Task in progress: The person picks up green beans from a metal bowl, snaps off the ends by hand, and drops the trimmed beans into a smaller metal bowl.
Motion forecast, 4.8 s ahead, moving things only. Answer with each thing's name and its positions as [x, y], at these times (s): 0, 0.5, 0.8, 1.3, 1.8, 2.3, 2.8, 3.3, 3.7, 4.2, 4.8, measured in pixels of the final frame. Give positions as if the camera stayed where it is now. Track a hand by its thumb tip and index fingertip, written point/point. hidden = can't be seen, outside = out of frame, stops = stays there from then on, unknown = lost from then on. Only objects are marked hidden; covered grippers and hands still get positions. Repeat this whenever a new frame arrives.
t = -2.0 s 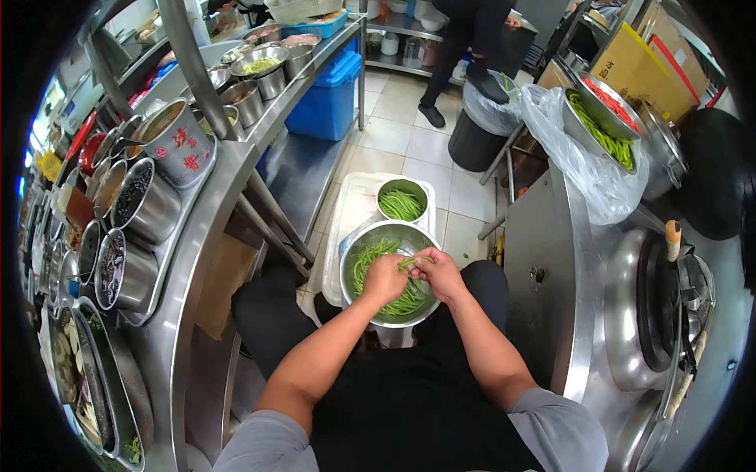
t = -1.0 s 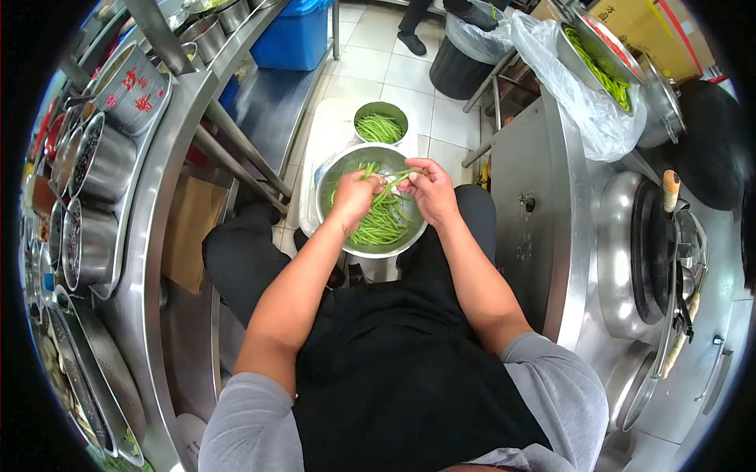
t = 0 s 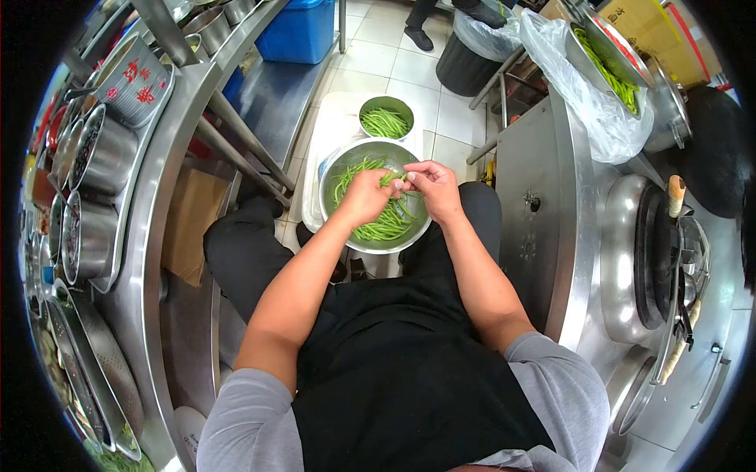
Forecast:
bunch of green beans: [389, 178] [384, 180] [387, 182] [387, 182] [386, 185] [385, 187] [389, 190] [386, 185] [387, 192] [333, 139] [355, 165]
left hand: [399, 182]/[400, 180] [396, 183]/[391, 196] [397, 185]/[396, 195] [396, 187]/[396, 194] [396, 189]/[396, 192] [391, 191]/[389, 188] [393, 193]/[388, 190] [393, 191]/[388, 192] [390, 200]/[381, 198] [342, 146]/[347, 144] [370, 162]/[375, 163]
right hand: [410, 175]/[406, 169] [400, 188]/[408, 192] [405, 183]/[411, 186] [407, 182]/[408, 182] [408, 178]/[409, 179] [401, 188]/[402, 189] [402, 192]/[404, 193] [402, 188]/[404, 188] [396, 198]/[401, 205] [401, 209]/[402, 205] [386, 187]/[382, 195]

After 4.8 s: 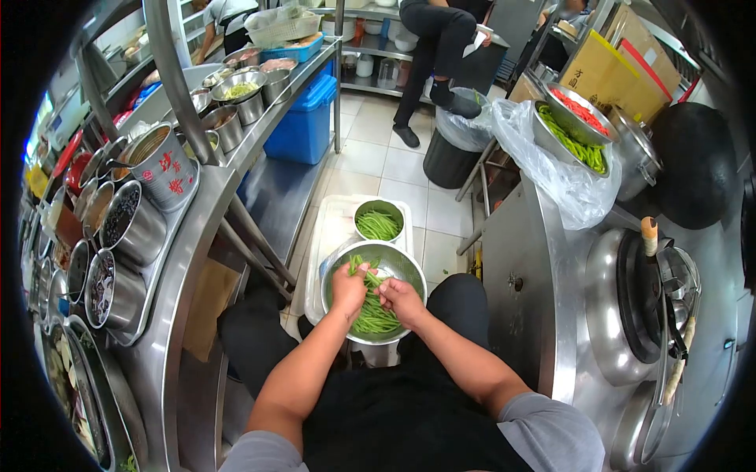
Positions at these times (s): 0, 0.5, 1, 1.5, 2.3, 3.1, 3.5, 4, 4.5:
bunch of green beans: [353, 267] [347, 253] [356, 263] [331, 254] [369, 275] [382, 279] stops
left hand: [366, 264]/[370, 264] [358, 251]/[360, 253] [366, 264]/[366, 265] [342, 250]/[344, 257] [375, 281]/[375, 272] [383, 286]/[383, 277] [379, 282]/[373, 281] [383, 285]/[379, 286] [385, 287]/[381, 288]
right hand: [381, 285]/[377, 292] [368, 310]/[374, 313] [379, 289]/[379, 292] [376, 300]/[385, 288] [400, 282]/[404, 284] [399, 271]/[403, 274] [394, 274]/[395, 269] [389, 281]/[390, 279] [389, 280]/[391, 277]

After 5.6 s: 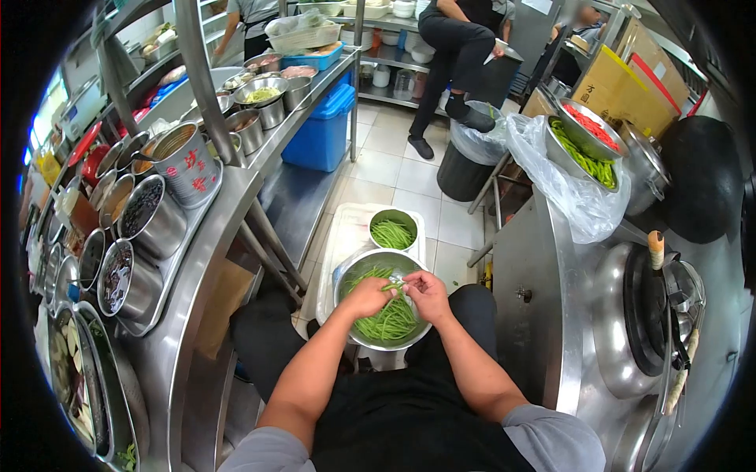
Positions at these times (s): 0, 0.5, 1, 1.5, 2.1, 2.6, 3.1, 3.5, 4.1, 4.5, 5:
bunch of green beans: [390, 287] [390, 285] [383, 284] [385, 287] [378, 278] [369, 270] [360, 268] [364, 269] [363, 269] [364, 268] [339, 248]
left hand: [396, 291]/[390, 293] [398, 291]/[396, 288] [379, 292]/[384, 285] [384, 292]/[382, 285] [376, 284]/[383, 277] [379, 268]/[377, 267] [372, 261]/[372, 260] [376, 264]/[377, 261] [374, 266]/[377, 265] [373, 265]/[374, 266] [349, 251]/[353, 251]
right hand: [404, 286]/[405, 282] [405, 285]/[407, 284] [403, 289]/[404, 291] [397, 289]/[400, 289] [405, 293]/[412, 300] [386, 290]/[385, 295] [394, 281]/[393, 285] [390, 285]/[388, 283] [386, 288]/[384, 292] [387, 287]/[387, 291] [382, 314]/[383, 307]

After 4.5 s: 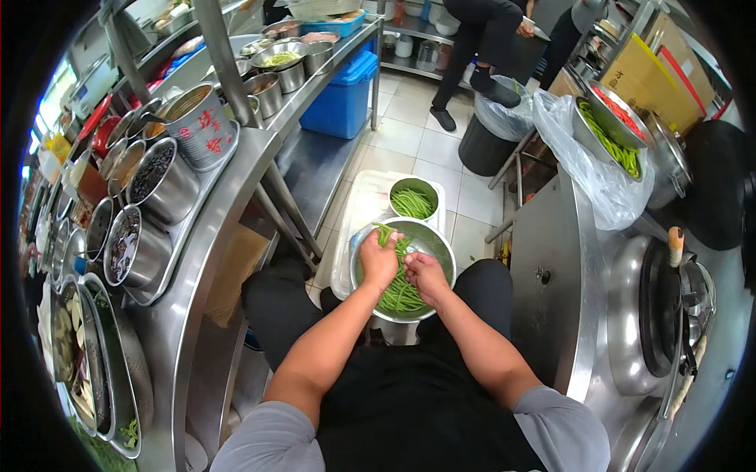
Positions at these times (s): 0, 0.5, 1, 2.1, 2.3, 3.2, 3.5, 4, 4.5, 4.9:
bunch of green beans: [384, 236] [359, 214] [361, 230] [414, 252] [417, 252] [404, 248] [398, 246] [375, 229] [345, 209] [323, 202]
single green bean: hidden hidden hidden [428, 229] [431, 227] [379, 206] [379, 206] [379, 206] [381, 196] [383, 191]
left hand: [393, 233]/[394, 234] [369, 217]/[373, 218] [374, 224]/[379, 227] [413, 254]/[415, 246] [422, 256]/[419, 251] [411, 251]/[406, 250] [399, 253]/[396, 247] [387, 233]/[386, 231] [360, 201]/[359, 201] [335, 192]/[334, 192]
right hand: [407, 257]/[405, 261] [400, 285]/[401, 277] [413, 271]/[416, 269] [427, 241]/[430, 241] [430, 240]/[432, 240] [430, 240]/[430, 239] [419, 253]/[419, 255] [399, 223]/[397, 221] [369, 197]/[369, 199] [361, 195]/[359, 193]

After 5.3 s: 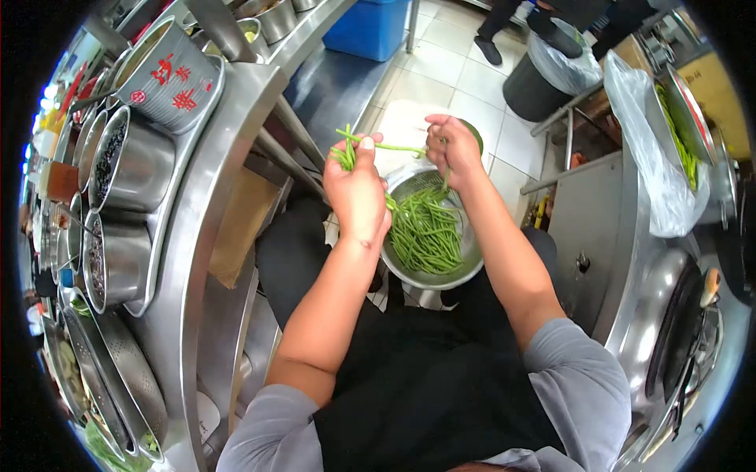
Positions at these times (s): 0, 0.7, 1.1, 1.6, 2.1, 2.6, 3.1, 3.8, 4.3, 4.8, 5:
bunch of green beans: [347, 153] [428, 197] [424, 191] [435, 202] [457, 224] [437, 199] [430, 191] [380, 166] [452, 209] [430, 192] [420, 188]
left hand: [365, 139]/[364, 139] [449, 194]/[444, 190] [441, 191]/[440, 187] [452, 206]/[452, 206] [478, 236]/[470, 231] [440, 213]/[436, 204] [446, 197]/[443, 192] [403, 163]/[401, 162] [466, 222]/[460, 214] [439, 207]/[435, 204] [440, 193]/[436, 195]
right hand: [434, 126]/[429, 120] [481, 217]/[477, 218] [451, 244]/[451, 242] [481, 209]/[472, 202] [476, 210]/[466, 191] [469, 212]/[469, 192] [447, 231]/[444, 229] [418, 203]/[421, 196] [472, 206]/[474, 202] [462, 235]/[462, 230] [454, 229]/[450, 230]

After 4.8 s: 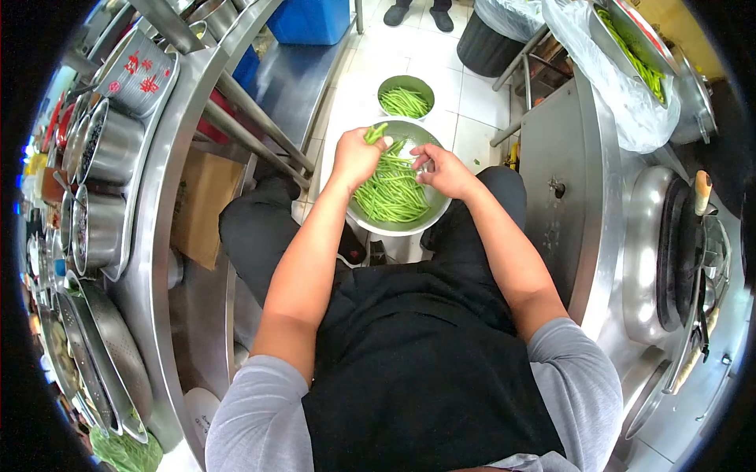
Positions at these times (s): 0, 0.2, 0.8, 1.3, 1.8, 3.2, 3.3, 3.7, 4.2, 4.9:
bunch of green beans: [374, 133] [363, 130] [395, 143] [346, 124] [373, 134] [398, 150] [399, 154] [375, 135] [364, 130] [368, 128]
left hand: [386, 146]/[382, 144] [382, 131]/[380, 134] [401, 141]/[398, 138] [365, 116]/[369, 120] [382, 139]/[378, 136] [406, 157]/[404, 159] [407, 160]/[403, 162] [386, 149]/[382, 148] [380, 130]/[384, 129] [381, 129]/[379, 127]
right hand: [416, 171]/[416, 166] [405, 165]/[402, 167] [414, 141]/[414, 151] [420, 170]/[418, 162] [418, 164]/[419, 161] [413, 150]/[413, 149] [415, 148]/[415, 147] [423, 148]/[425, 148] [397, 159]/[387, 157] [408, 148]/[403, 153]

